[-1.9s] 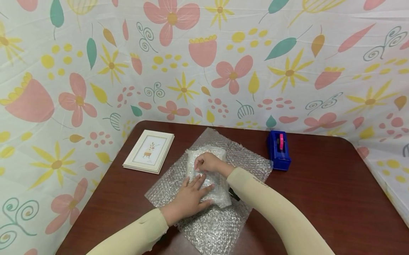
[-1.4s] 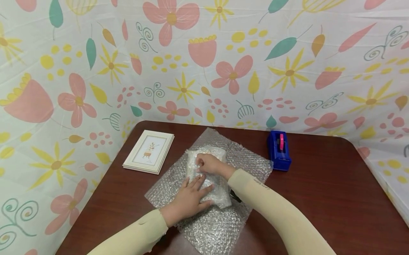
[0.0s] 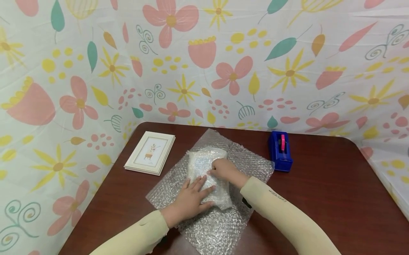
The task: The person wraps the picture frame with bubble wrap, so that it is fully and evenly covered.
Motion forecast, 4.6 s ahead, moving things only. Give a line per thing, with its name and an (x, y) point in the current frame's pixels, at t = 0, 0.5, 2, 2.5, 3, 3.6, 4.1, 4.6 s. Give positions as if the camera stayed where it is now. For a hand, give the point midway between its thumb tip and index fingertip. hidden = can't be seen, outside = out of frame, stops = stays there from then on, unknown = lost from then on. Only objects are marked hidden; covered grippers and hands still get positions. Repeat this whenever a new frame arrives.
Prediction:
right hand: (218, 175) (221, 176) (230, 175) (230, 176) (231, 174) (231, 185) (233, 184) (228, 182)

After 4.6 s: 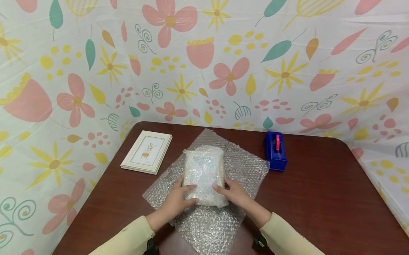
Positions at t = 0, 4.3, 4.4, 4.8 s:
bubble-wrapped picture frame: (204, 176) (331, 185) (332, 185) (330, 195)
left hand: (204, 194) (322, 208) (320, 206) (290, 212)

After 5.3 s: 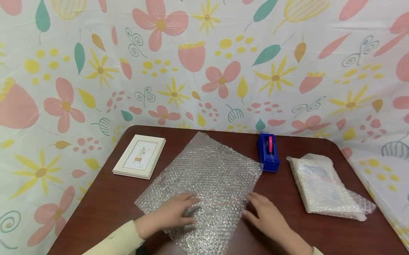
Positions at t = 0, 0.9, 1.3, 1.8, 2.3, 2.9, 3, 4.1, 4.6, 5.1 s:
white picture frame with plant print: (140, 156) (140, 156) (143, 153) (143, 153) (143, 154) (143, 154) (142, 154) (144, 151) (149, 148) (163, 150)
clear bubble wrap sheet: (201, 191) (196, 193) (179, 195) stops
left hand: (205, 210) (122, 162) (126, 161) (128, 163) (128, 163) (128, 163) (128, 163) (128, 161) (132, 158) (147, 164)
right hand: (251, 203) (233, 216) (233, 216) (228, 212) (195, 188) (175, 176) (173, 174) (163, 164) (169, 163) (186, 166)

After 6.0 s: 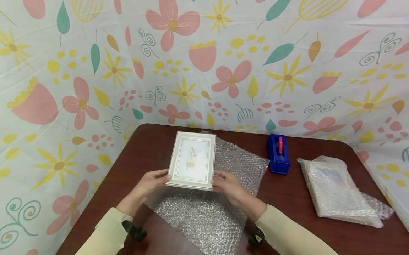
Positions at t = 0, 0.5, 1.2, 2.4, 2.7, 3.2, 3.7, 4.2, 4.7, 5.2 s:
white picture frame with plant print: (192, 160) (201, 170) (207, 177) stops
clear bubble wrap sheet: (207, 194) (207, 194) (207, 194) (207, 194) (207, 194) (207, 194) (207, 194) (207, 194) (207, 194) (205, 208)
left hand: (177, 174) (187, 184) (195, 192) (196, 192) (196, 194) (196, 187) stops
right hand: (218, 177) (225, 186) (233, 193) (234, 194) (233, 193) (234, 192) (235, 204) (233, 228) (231, 237) (232, 240)

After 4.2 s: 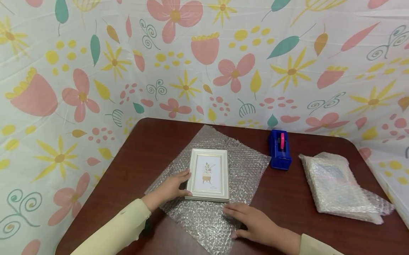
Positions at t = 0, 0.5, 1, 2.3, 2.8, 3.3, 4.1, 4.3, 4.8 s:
clear bubble wrap sheet: (208, 204) (208, 204) (208, 204) (209, 185) stops
left hand: (198, 184) (197, 184) (198, 184) (197, 183) (197, 183) (198, 181) (205, 179) (218, 189) (221, 190)
right hand: (233, 223) (231, 232) (232, 234) (225, 181) (225, 176) stops

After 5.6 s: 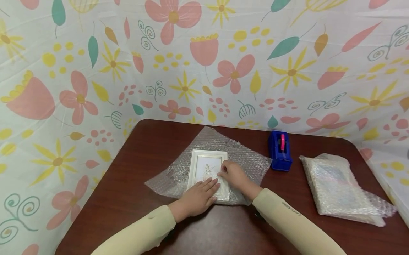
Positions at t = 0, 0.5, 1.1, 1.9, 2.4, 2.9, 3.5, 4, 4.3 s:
clear bubble wrap sheet: (210, 186) (209, 185) (210, 184) (210, 183) (210, 180) stops
right hand: (227, 174) (228, 164) (237, 140) (233, 137) (222, 141) (212, 141) (216, 147) (215, 155) (214, 159)

